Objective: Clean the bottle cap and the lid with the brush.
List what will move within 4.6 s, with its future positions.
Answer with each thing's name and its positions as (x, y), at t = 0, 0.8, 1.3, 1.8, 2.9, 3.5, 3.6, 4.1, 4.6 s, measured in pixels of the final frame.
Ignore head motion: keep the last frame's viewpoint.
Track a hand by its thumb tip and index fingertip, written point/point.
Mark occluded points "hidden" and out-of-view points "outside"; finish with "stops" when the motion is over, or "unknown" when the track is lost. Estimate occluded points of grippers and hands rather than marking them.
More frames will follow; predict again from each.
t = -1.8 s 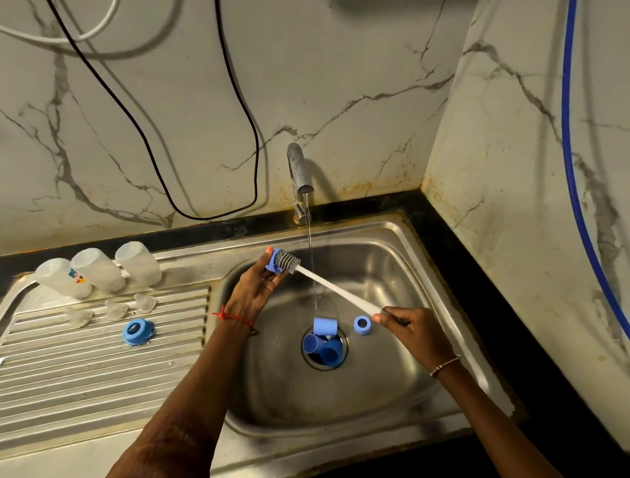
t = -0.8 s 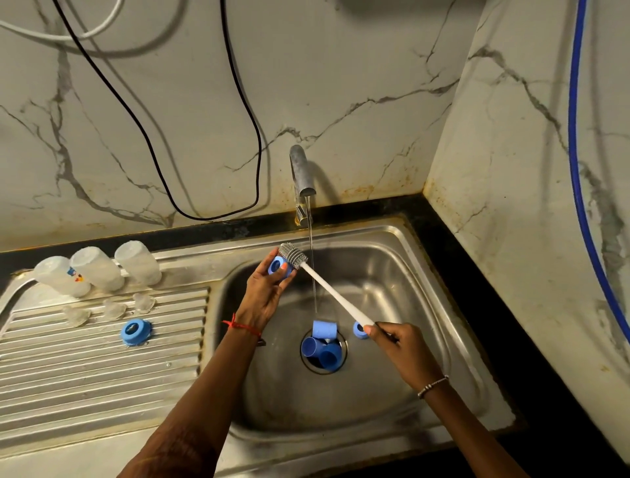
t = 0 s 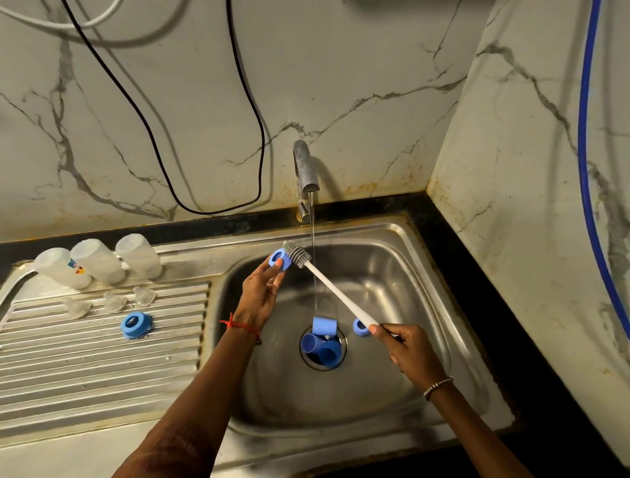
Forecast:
periwinkle blue bottle screw ring: (280, 259) (271, 259) (273, 257) (271, 261) (278, 272) (277, 272) (280, 270) (283, 264) (286, 270)
left hand: (280, 264)/(281, 255) (269, 261)/(274, 255) (263, 257)/(274, 249) (257, 255)/(273, 257) (285, 284)/(279, 271) (276, 275)/(279, 270) (274, 272)/(278, 267) (272, 269)/(282, 266) (276, 270)/(284, 266)
right hand: (372, 322)/(380, 338) (366, 327)/(368, 341) (365, 326)/(367, 341) (364, 328)/(365, 343) (373, 323)/(383, 341) (379, 321)/(396, 330) (377, 322)/(392, 326) (380, 319)/(400, 331) (373, 326)/(391, 335)

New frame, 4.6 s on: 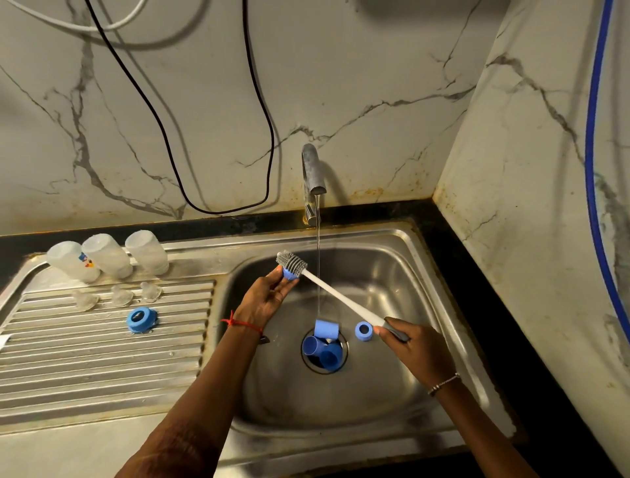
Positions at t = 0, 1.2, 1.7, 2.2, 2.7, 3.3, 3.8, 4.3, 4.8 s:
white bottle brush with grey bristles: (342, 297) (364, 298) (360, 300) (361, 295) (353, 291) (358, 299) (356, 292) (320, 360) (322, 356)
periwinkle blue bottle screw ring: (290, 271) (287, 268) (293, 281) (292, 276) (299, 274) (291, 265) (301, 268) (319, 256) (316, 250)
left hand: (280, 270)/(288, 267) (284, 271)/(290, 270) (304, 294)/(295, 270) (304, 290)/(293, 265) (307, 285)/(291, 260) (299, 276)/(288, 258) (300, 273)/(299, 258) (317, 255)/(320, 246) (306, 241)/(320, 246)
right hand: (375, 329)/(393, 339) (403, 328)/(424, 347) (398, 319)/(416, 324) (397, 311)/(417, 320) (388, 318)/(411, 333) (396, 326)/(422, 345) (385, 320)/(403, 341) (349, 367)/(355, 361) (349, 379)/(360, 377)

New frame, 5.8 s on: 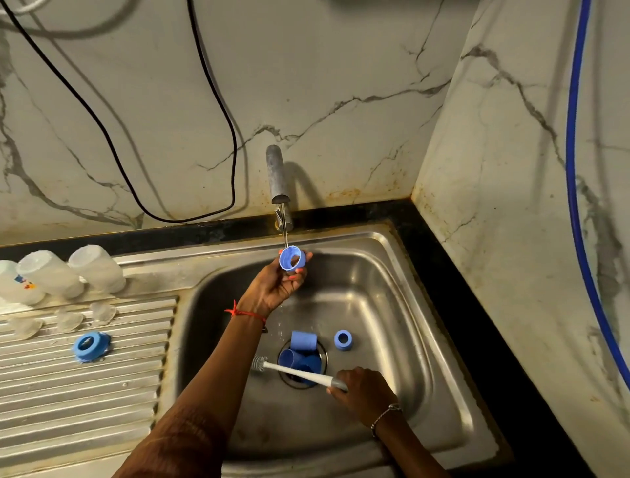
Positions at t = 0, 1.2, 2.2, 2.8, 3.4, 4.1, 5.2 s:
white bottle brush with grey bristles: (298, 374) (296, 374) (298, 379) (303, 371) (302, 361) (355, 318) (350, 319)
periwinkle blue bottle screw ring: (292, 259) (288, 262) (198, 306) (46, 351) (51, 356) stops
periwinkle blue bottle screw ring: (344, 340) (344, 340) (344, 340) (344, 340) (344, 340) (344, 340) (284, 281)
left hand: (286, 254)/(305, 256) (278, 262)/(286, 260) (194, 312)/(195, 298) (60, 360)/(44, 347) (117, 314)/(94, 295) (329, 354)/(340, 333) (278, 270)/(292, 283)
right hand: (327, 382)/(339, 376) (327, 381)/(339, 379) (332, 384)/(343, 388) (342, 398)/(351, 395) (340, 386)/(347, 383) (368, 349)/(376, 364) (368, 353)/(376, 363)

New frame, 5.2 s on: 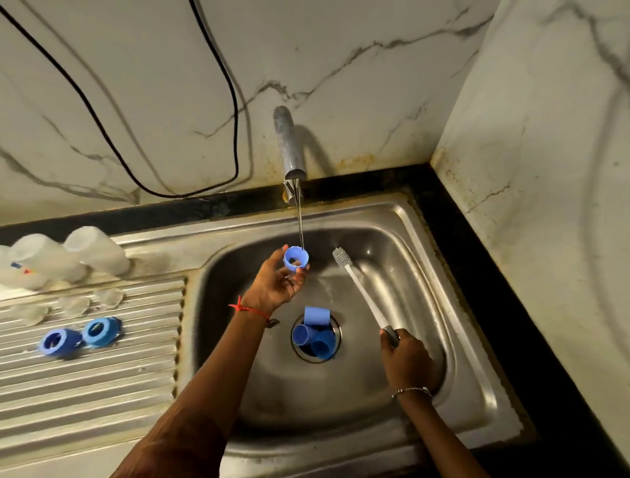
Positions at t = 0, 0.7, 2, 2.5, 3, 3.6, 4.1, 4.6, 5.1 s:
white bottle brush with grey bristles: (366, 297) (359, 315) (341, 297) (335, 295) (337, 289) (336, 288) (333, 291) (325, 290) (318, 286)
periwinkle blue bottle screw ring: (296, 259) (278, 285) (247, 261) (243, 260) (243, 263) (241, 264) (238, 259) (236, 255) (241, 253)
left hand: (290, 248)/(305, 261) (283, 286)/(276, 280) (242, 254)/(250, 255) (238, 250)/(246, 253) (242, 255)/(251, 256) (238, 257)/(247, 256) (236, 253)/(243, 254) (232, 255)/(238, 251) (238, 255)/(247, 249)
right hand: (385, 331)/(394, 340) (387, 337)/(395, 342) (387, 318)/(401, 323) (384, 314)/(395, 322) (381, 307)/(409, 330) (380, 308)/(404, 327) (383, 311)/(404, 335) (370, 325)/(382, 342) (361, 319)/(377, 344)

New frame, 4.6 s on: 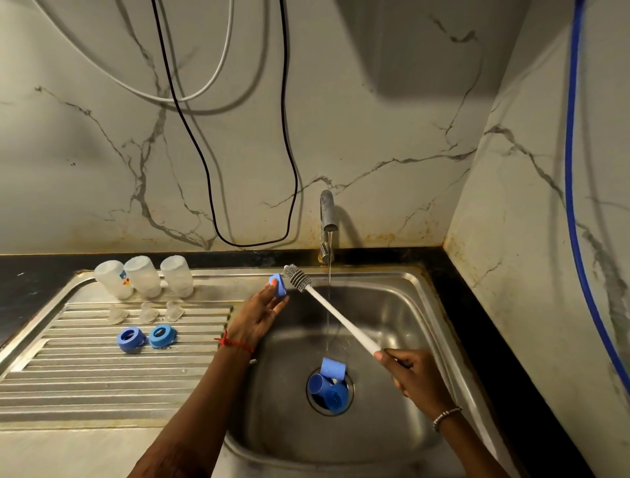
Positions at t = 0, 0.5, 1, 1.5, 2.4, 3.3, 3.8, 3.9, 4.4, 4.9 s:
periwinkle blue bottle screw ring: (278, 286) (282, 284) (280, 282) (284, 285) (287, 289) (289, 286) (294, 286) stops
left hand: (275, 284)/(278, 286) (280, 284)/(286, 284) (274, 279)/(287, 283) (282, 284)/(288, 285) (288, 295)/(287, 280) (288, 293)/(290, 279) (291, 290)/(296, 281) (291, 286)/(296, 282) (285, 287)/(294, 284) (283, 288)/(293, 286)

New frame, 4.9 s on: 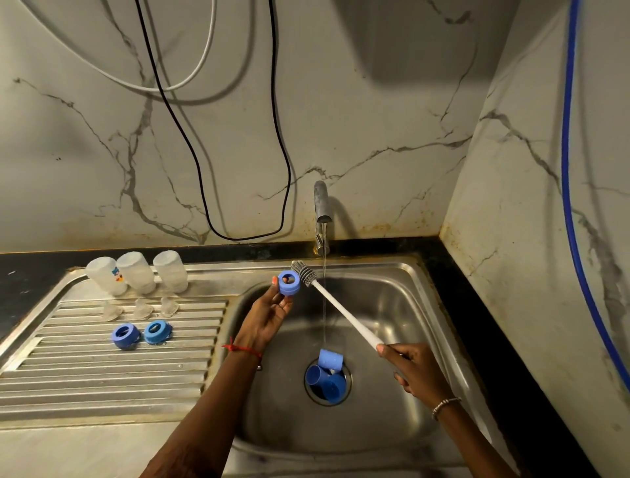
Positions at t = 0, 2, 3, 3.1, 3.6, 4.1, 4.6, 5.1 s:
white bottle brush with grey bristles: (345, 311) (354, 316) (360, 320) (369, 313) (332, 380) (333, 380) (329, 379) (328, 379)
periwinkle blue bottle screw ring: (288, 283) (288, 286) (293, 289) (293, 288) (325, 285) (333, 281) (326, 284) (320, 275)
left hand: (278, 281)/(287, 279) (285, 290)/(291, 285) (286, 292)/(292, 290) (288, 289)/(293, 287) (316, 283)/(323, 278) (327, 278)/(332, 274) (324, 291)/(325, 275) (318, 275)/(320, 269)
right hand: (380, 347)/(384, 365) (389, 349)/(404, 358) (394, 352)/(415, 371) (397, 352)/(418, 377) (360, 392)/(375, 405) (357, 401)/(374, 411) (358, 399)/(372, 405) (360, 412)/(375, 414)

